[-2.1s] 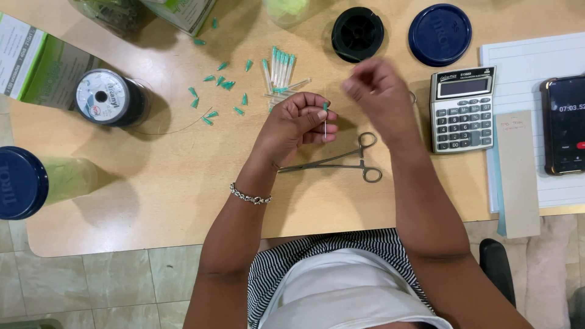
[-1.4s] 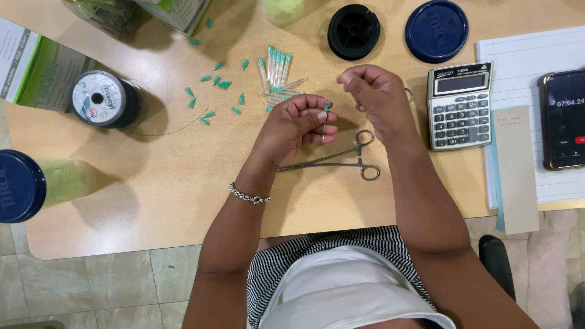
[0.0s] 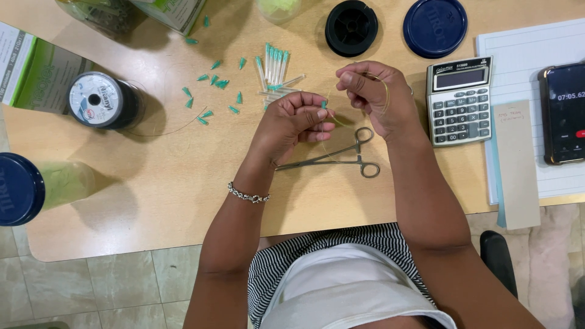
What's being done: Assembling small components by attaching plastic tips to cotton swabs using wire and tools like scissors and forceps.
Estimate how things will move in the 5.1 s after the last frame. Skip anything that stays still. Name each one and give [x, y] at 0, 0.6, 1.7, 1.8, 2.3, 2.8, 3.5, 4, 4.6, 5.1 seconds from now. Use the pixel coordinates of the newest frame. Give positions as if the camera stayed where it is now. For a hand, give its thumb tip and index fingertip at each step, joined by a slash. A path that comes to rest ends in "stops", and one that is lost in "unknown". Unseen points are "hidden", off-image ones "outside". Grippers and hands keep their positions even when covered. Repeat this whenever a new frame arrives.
steel forceps: [329, 159] [329, 159] [329, 159] [329, 159] [329, 159] [329, 159] [329, 159] [337, 166] [347, 164] [292, 130]
green plastic needle hub: [324, 105] [324, 104] [325, 105] [325, 106] [326, 105] [327, 105] [305, 93] hidden hidden [241, 69]
thin yellow thread: [385, 91] [380, 82] [348, 46] [347, 46] [346, 51] [348, 50] [333, 79] hidden hidden hidden
thin metal needle: [322, 128] hidden hidden hidden hidden hidden [309, 104] [295, 85] [276, 64] [257, 56]
left hand: [325, 111]/[323, 103] [326, 114]/[324, 103] [328, 111]/[325, 103] [328, 112]/[326, 104] [327, 111]/[325, 103] [327, 115]/[324, 104] [306, 96]/[305, 92] [277, 81]/[277, 78] [257, 74]/[256, 75] [237, 70]/[236, 73]
right hand: [340, 75]/[341, 72] [362, 54]/[365, 60] [325, 90]/[327, 89] [321, 95]/[323, 90] [330, 83]/[333, 84] [331, 81]/[334, 82] [358, 93]/[360, 60] [376, 178]/[360, 154] [386, 182]/[386, 165] [292, 194]/[304, 168]

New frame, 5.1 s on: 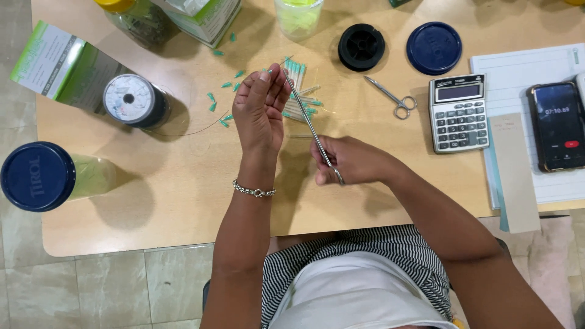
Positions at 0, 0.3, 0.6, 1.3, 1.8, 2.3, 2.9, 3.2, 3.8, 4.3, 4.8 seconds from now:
steel forceps: [313, 128] [305, 126] [309, 119] [310, 115] [312, 115] [313, 116] [313, 120] [307, 117] [317, 123] [334, 169] [337, 165]
green plastic needle hub: [271, 71] [276, 71] [280, 78] [284, 77] [286, 77] [286, 79] [283, 83] [281, 80] [282, 80] [276, 71] [325, 105]
thin yellow thread: hidden hidden [349, 72] hidden hidden hidden hidden [327, 103] hidden hidden [340, 109]
thin metal needle: [285, 60] hidden hidden hidden hidden hidden hidden hidden hidden [289, 55] [345, 100]
left hand: [267, 72]/[265, 75] [273, 74]/[272, 76] [279, 77]/[277, 80] [284, 76]/[285, 74] [284, 77]/[286, 77] [285, 78]/[287, 78] [283, 83]/[287, 82] [279, 79]/[281, 79] [279, 82]/[282, 78] [273, 76]/[280, 72] [322, 105]/[330, 105]
right hand: [312, 186]/[320, 165] [309, 175]/[314, 163] [311, 169]/[324, 161] [309, 160]/[330, 153] [310, 163]/[330, 154] [312, 164]/[330, 155] [326, 166]/[333, 165] [304, 159]/[323, 156] [314, 175]/[327, 154] [360, 190]/[368, 169] [342, 118]/[347, 106]

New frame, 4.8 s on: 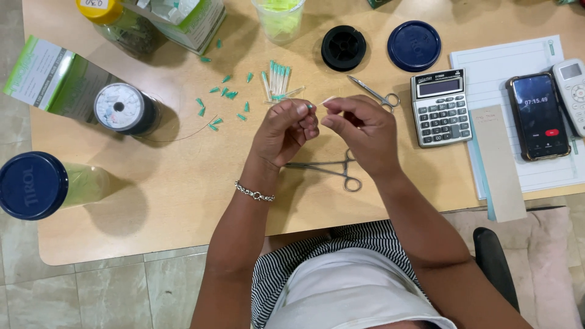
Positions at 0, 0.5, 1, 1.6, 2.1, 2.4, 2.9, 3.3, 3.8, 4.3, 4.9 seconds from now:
green plastic needle hub: [310, 107] hidden hidden [222, 73] stops
thin yellow thread: [322, 110] hidden hidden hidden [331, 71] [316, 76] stops
thin metal needle: [325, 101] hidden hidden hidden hidden [307, 86] [318, 106] [317, 109] stops
left hand: [305, 107]/[313, 106] [261, 86]/[264, 86] [153, 91]/[150, 89] [305, 119]/[305, 117] [296, 109]/[295, 109] [307, 92]/[308, 92] [317, 107]/[315, 108] [317, 113]/[316, 112] [316, 115]/[316, 114] stops
right hand: [322, 117]/[327, 105] [445, 76]/[449, 64] [526, 28]/[528, 33] [320, 113]/[327, 116] [319, 110]/[325, 94] [316, 90]/[335, 74] [320, 97]/[338, 82] [320, 99]/[334, 84] [325, 95]/[340, 84] stops

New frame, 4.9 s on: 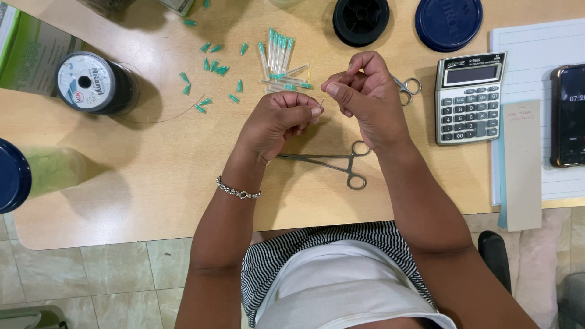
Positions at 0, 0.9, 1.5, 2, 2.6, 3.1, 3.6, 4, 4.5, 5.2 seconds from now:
steel forceps: [326, 160] [326, 160] [326, 160] [326, 160] [326, 160] [326, 160] [326, 160] [326, 160] [326, 160] [338, 162]
thin yellow thread: [315, 60] [314, 68] [312, 71] [310, 74] [309, 76] [308, 77] [308, 79] [307, 79] [309, 80] [303, 111]
thin metal needle: [321, 105] [321, 105] [323, 108] [322, 106] [320, 106] [320, 107] [320, 108] [320, 109] [320, 107] [305, 93]
left hand: [319, 112]/[318, 111] [319, 113]/[318, 113] [320, 115]/[320, 115] [319, 114]/[318, 112] [319, 112]/[317, 113] [321, 112]/[318, 114] [322, 114]/[317, 117] [322, 115]/[317, 118] [320, 112]/[316, 115] [301, 95]/[299, 95]
right hand: [330, 88]/[351, 74] [332, 86]/[352, 70] [326, 94]/[348, 75] [324, 95]/[346, 76] [324, 95]/[345, 76] [323, 96]/[342, 78] [325, 93]/[343, 77] [325, 96]/[343, 78] [332, 91]/[349, 79] [374, 187]/[370, 156]

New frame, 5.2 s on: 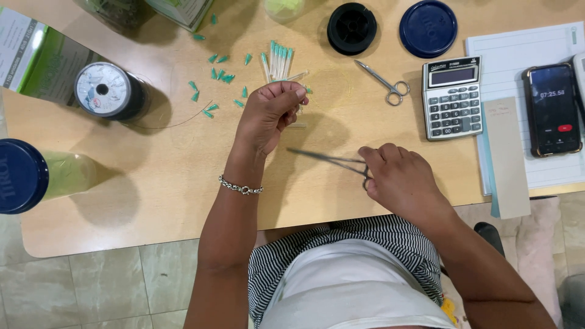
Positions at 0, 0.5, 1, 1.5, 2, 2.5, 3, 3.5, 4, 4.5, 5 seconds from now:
steel forceps: [338, 161] [378, 155] [306, 99] [312, 98] [314, 99] stops
thin yellow thread: [306, 108] [327, 77] [323, 67] [330, 61] [335, 64] [336, 64] [337, 65] [337, 66] [324, 73] [340, 86] [339, 87]
thin metal needle: [308, 91] [297, 79] [297, 78] [302, 82] [302, 83] [302, 83] [304, 82] [305, 83] [289, 70] [310, 86] [306, 85]
left hand: [304, 92]/[302, 93] [297, 85]/[294, 85] [297, 83]/[294, 82] [301, 88]/[299, 84] [300, 88]/[298, 81] [300, 89]/[299, 81] [301, 88]/[299, 81] [303, 85]/[301, 82] [292, 75]/[291, 73] [310, 91]/[306, 86] [308, 91]/[304, 83]
right hand: [374, 181]/[368, 153] [353, 202]/[356, 178] [346, 157]/[303, 152] [362, 154]/[314, 159] [363, 154]/[323, 163] [360, 157]/[328, 166] [341, 159]/[337, 164] [359, 156]/[329, 160] [362, 154]/[314, 164] [382, 141]/[324, 164] [380, 138]/[331, 163]

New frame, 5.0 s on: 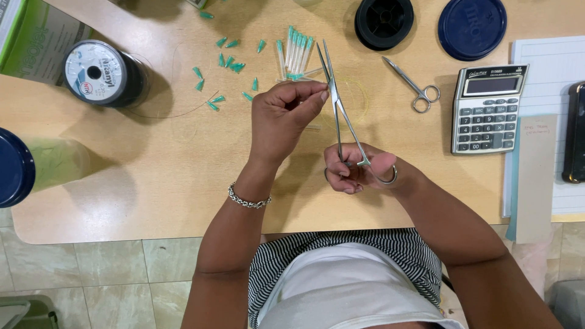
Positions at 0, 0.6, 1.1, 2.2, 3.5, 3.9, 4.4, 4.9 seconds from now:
steel forceps: [338, 109] [335, 109] [337, 109] [355, 126] [378, 155] [380, 157] [352, 163] [346, 160]
thin metal needle: [327, 88] [325, 87] [326, 87] [319, 87] [344, 118] [344, 118] hidden hidden
left hand: [329, 94]/[325, 85] [324, 94]/[321, 86] [324, 97]/[322, 87] [320, 95]/[319, 85] [341, 125]/[342, 116] [340, 125]/[341, 115] [313, 93]/[316, 85] [329, 110]/[328, 107]
right hand: [406, 157]/[345, 173] [382, 163]/[348, 172] [389, 158]/[350, 173] [381, 186]/[363, 175] [380, 208]/[396, 196] [378, 209]/[394, 190] [387, 185]/[386, 150] [343, 85]/[335, 93]

